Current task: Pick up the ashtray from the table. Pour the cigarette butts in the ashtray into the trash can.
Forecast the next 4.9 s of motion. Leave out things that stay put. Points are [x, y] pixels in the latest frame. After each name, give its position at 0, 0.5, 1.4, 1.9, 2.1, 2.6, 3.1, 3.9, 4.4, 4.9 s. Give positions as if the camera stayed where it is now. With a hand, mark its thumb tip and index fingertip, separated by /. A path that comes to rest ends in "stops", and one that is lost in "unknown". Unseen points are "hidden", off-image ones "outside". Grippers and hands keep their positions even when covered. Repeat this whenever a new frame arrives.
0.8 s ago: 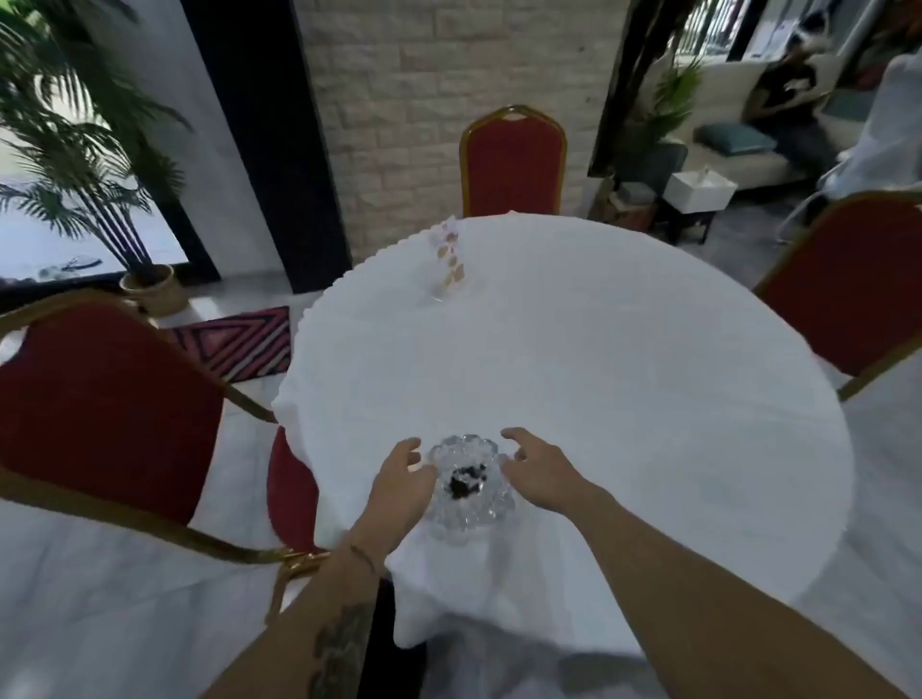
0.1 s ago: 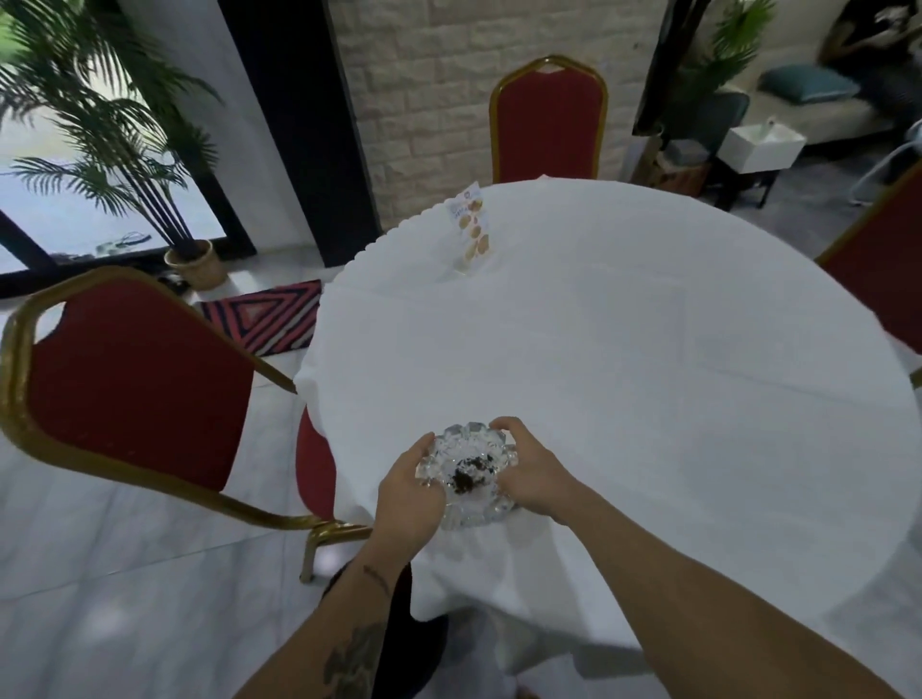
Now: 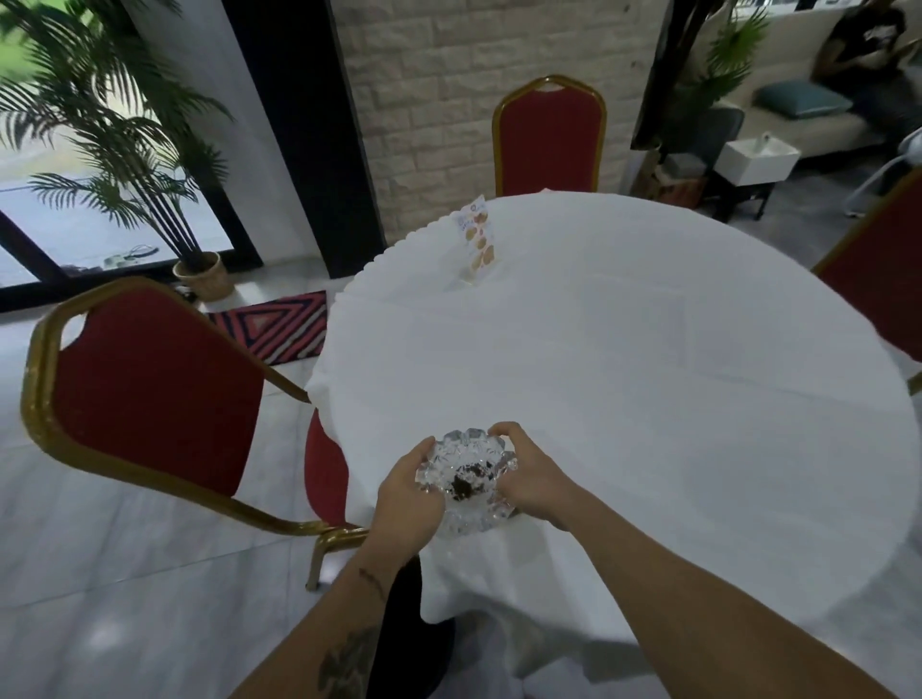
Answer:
clear glass ashtray: [467, 476] [327, 572] [343, 636] [380, 616] [378, 624] [365, 625] [378, 641] [364, 647] [352, 643] [350, 630]
left hand: [429, 496]/[435, 440] [296, 578]/[320, 519] [313, 627]/[332, 591] [356, 608]/[369, 586] [356, 617]/[366, 590] [345, 634]/[357, 619] [353, 649]/[365, 635] [334, 650]/[354, 639] [324, 640]/[343, 632] [320, 627]/[342, 617]
right hand: [513, 482]/[484, 438] [366, 576]/[346, 511] [365, 653]/[363, 597] [399, 628]/[392, 584] [400, 633]/[387, 598] [386, 636]/[372, 612] [407, 652]/[389, 615] [397, 643]/[363, 620] [382, 640]/[355, 615] [381, 626]/[352, 605]

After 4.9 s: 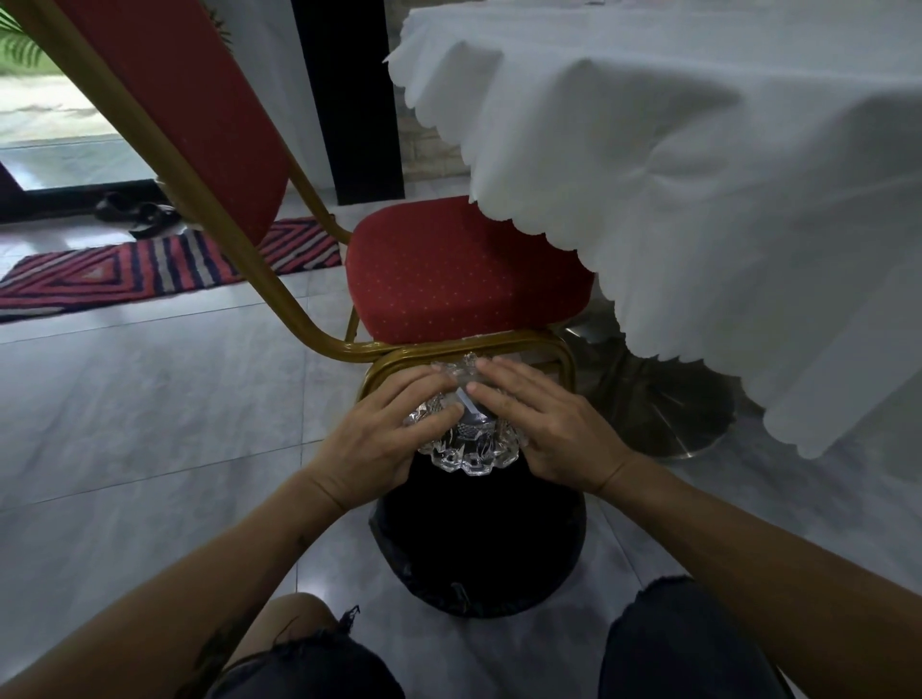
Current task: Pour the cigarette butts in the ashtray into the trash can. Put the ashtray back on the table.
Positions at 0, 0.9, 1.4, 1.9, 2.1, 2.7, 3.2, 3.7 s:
clear glass ashtray: [470, 419] [457, 442] [394, 161] outside outside outside outside outside
left hand: [415, 417]/[455, 396] [409, 426]/[418, 403] [269, 118]/[318, 108] outside outside outside outside outside
right hand: [518, 420]/[473, 373] [503, 422]/[483, 380] [481, 139]/[444, 91] outside outside outside outside outside

